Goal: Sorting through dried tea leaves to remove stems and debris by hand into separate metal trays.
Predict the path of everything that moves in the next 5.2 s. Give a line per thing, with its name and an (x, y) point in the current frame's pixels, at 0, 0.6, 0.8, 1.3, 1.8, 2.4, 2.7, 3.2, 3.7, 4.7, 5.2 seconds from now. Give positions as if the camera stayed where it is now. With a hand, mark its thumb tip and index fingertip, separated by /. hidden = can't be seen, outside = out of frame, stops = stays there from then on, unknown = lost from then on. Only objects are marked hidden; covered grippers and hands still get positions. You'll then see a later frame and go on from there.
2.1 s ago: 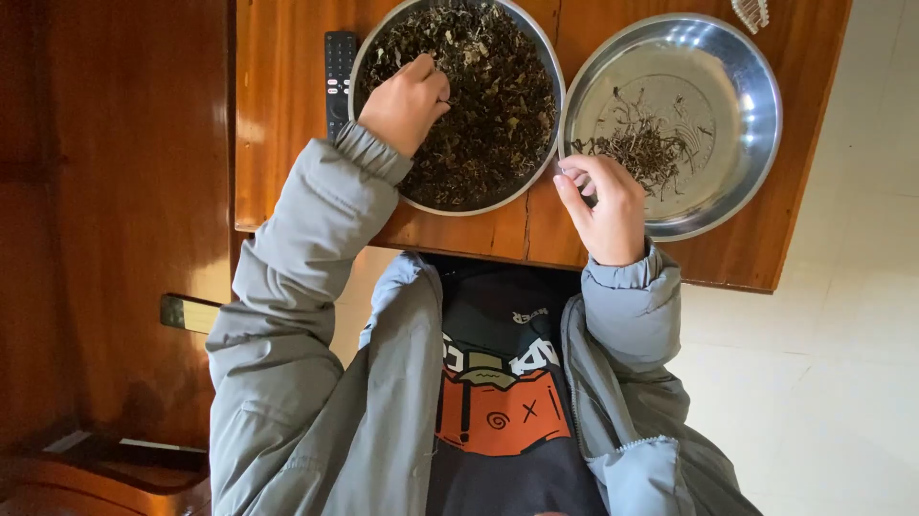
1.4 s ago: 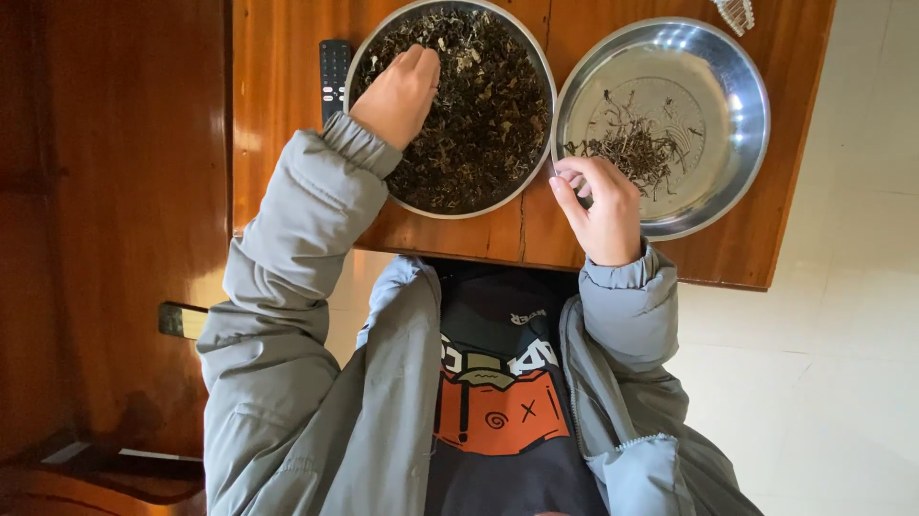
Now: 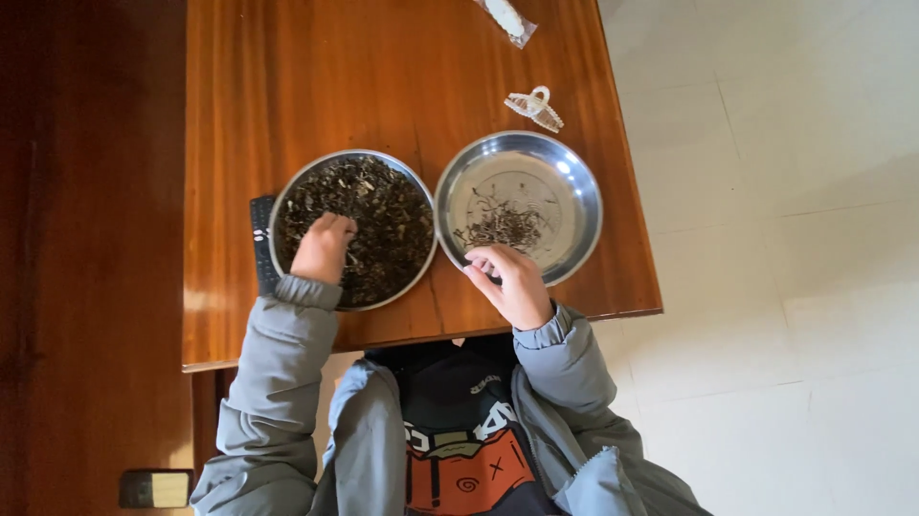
left hand: (351, 232)/(350, 230) (373, 243)/(358, 253) (380, 270)/(363, 281) (380, 275)/(366, 284) (361, 250)/(346, 242) (367, 249)/(356, 239) (368, 248)/(354, 238) (366, 247)/(353, 238) (365, 247)/(352, 237) (362, 246)/(351, 238) (365, 253)/(354, 254)
right hand: (468, 266)/(469, 256) (453, 285)/(453, 275) (388, 280)/(391, 271) (366, 267)/(375, 271) (508, 235)/(509, 230) (388, 189)/(379, 181) (379, 195)/(367, 187) (382, 200)/(381, 189) (390, 202)/(373, 192) (326, 212)/(324, 202) (308, 232)/(309, 225)

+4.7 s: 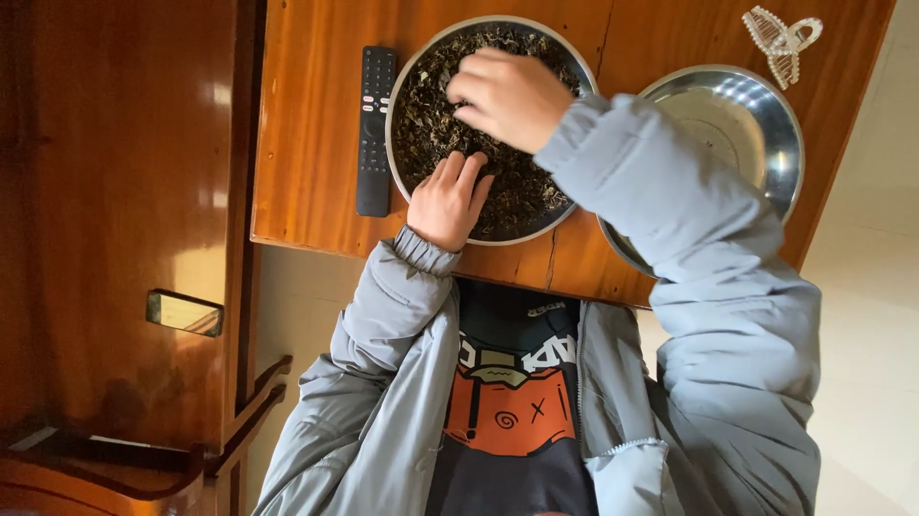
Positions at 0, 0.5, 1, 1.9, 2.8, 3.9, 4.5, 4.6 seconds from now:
left hand: (491, 172)/(480, 158) (488, 180)/(473, 176) (485, 173)/(476, 165) (485, 170)/(476, 153) (482, 168)/(480, 171) (504, 172)/(514, 176) (475, 69)/(474, 69) (471, 73)/(464, 81)
right hand: (454, 109)/(456, 95) (414, 121)/(418, 112) (469, 147)/(472, 141) (485, 130)/(487, 122) (565, 253)/(571, 238) (607, 216)/(611, 215) (648, 221)/(663, 214) (643, 225)/(656, 214)

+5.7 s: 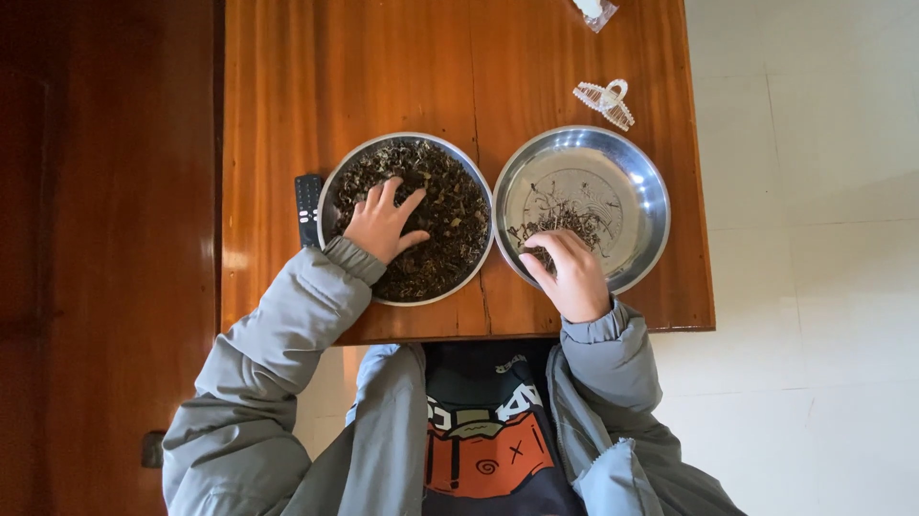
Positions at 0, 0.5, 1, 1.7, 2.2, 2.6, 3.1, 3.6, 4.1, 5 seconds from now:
left hand: (428, 233)/(419, 189) (387, 199)/(396, 175) (399, 203)/(388, 189) (399, 196)/(403, 190) (409, 207)/(403, 195) (490, 251)/(487, 249) (494, 251)/(489, 255) (437, 240)/(428, 246) (483, 297)/(493, 278) (487, 301)/(492, 296)
right hand: (525, 253)/(528, 246) (519, 254)/(525, 244) (516, 252)/(521, 245) (521, 257)/(523, 248) (516, 255)/(518, 247) (506, 249)/(501, 244) (505, 250)/(504, 252) (587, 221)/(595, 233) (575, 237)/(580, 243) (492, 298)/(493, 289)

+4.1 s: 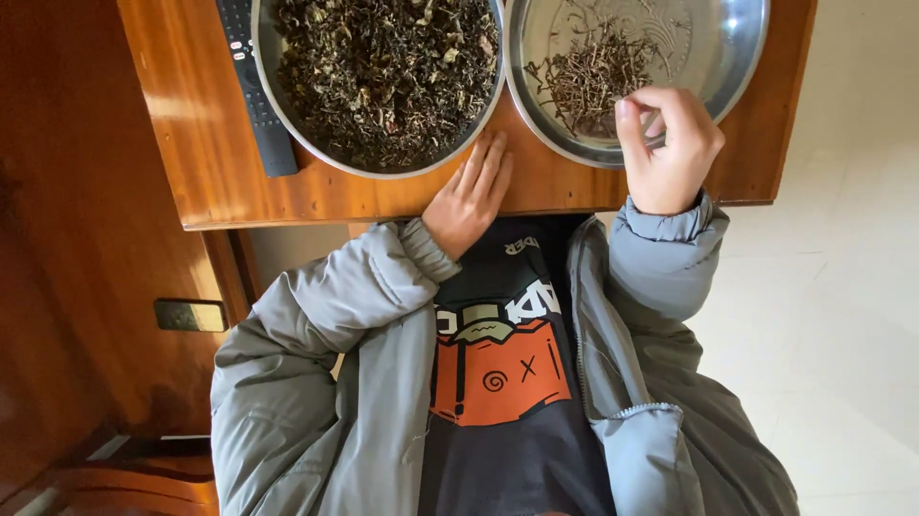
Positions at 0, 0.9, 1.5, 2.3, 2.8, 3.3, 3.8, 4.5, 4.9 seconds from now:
left hand: (495, 179)/(509, 154) (500, 190)/(507, 184) (508, 212)/(474, 165) (490, 222)/(500, 204) (497, 248)/(501, 235) (517, 195)/(525, 186) (381, 28)/(379, 37) (394, 33)/(383, 14) (403, 33)/(379, 11)
right hand: (628, 96)/(634, 105) (507, 183)/(508, 171) (654, 89)/(663, 95) (623, 108)/(627, 110) (596, 131)/(598, 135) (534, 172)/(536, 171) (622, 99)/(634, 106) (620, 99)/(634, 101) (623, 96)/(632, 97)

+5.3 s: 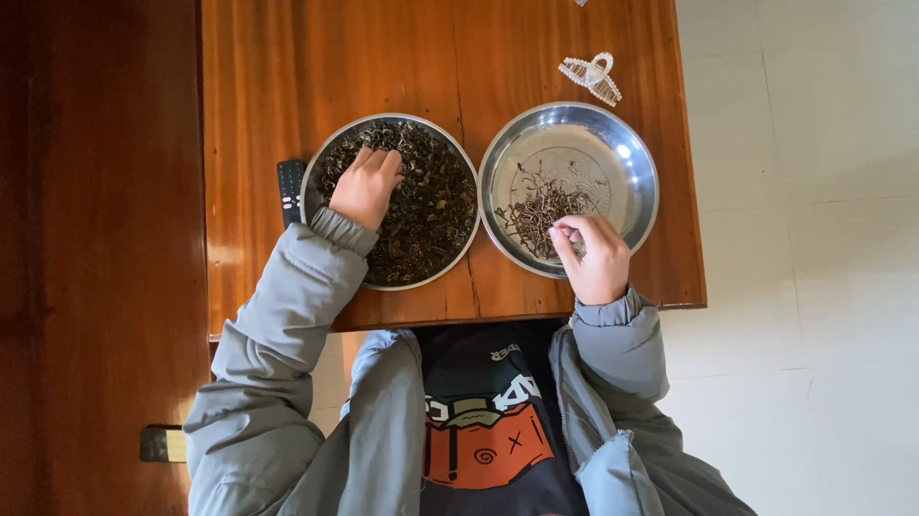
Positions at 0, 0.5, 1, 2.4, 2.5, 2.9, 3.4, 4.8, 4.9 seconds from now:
left hand: (402, 177)/(392, 173) (406, 204)/(404, 201) (532, 239)/(526, 240) (548, 227)/(553, 218) (544, 227)/(551, 214) (476, 220)/(476, 221) (415, 205)/(402, 184) (497, 243)/(493, 239) (502, 244)/(496, 242)
right hand: (556, 226)/(560, 226) (530, 235)/(531, 236) (529, 233)/(529, 232) (570, 219)/(566, 215) (568, 219)/(567, 214) (568, 210)/(563, 209) (550, 214)/(551, 211) (501, 242)/(499, 235) (508, 242)/(502, 235)

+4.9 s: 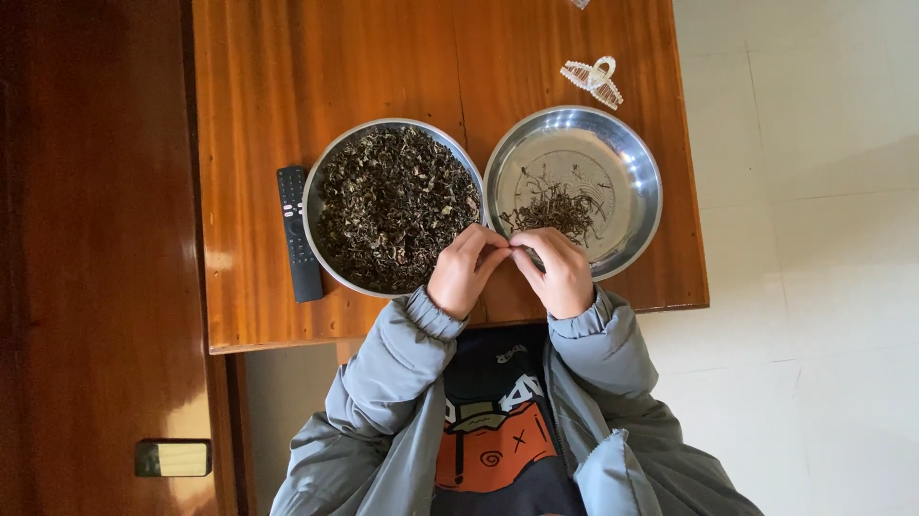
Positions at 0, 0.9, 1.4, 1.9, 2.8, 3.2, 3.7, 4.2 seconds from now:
dried tea leaf sprig: hidden hidden hidden hidden hidden hidden (368, 178) (398, 181)
left hand: (510, 248)/(503, 246) (470, 240)/(472, 235) (398, 224)/(370, 213) (402, 230)/(373, 215) (386, 229)/(370, 219) (344, 198)/(338, 199) (358, 188)/(348, 190) (391, 189)/(385, 183)
right hand: (516, 246)/(511, 240) (564, 224)/(567, 227) (471, 198)/(466, 159) (408, 176)/(395, 135) (385, 182)/(382, 177) (368, 194)/(376, 174) (375, 179)/(376, 171) (410, 184)/(405, 173)

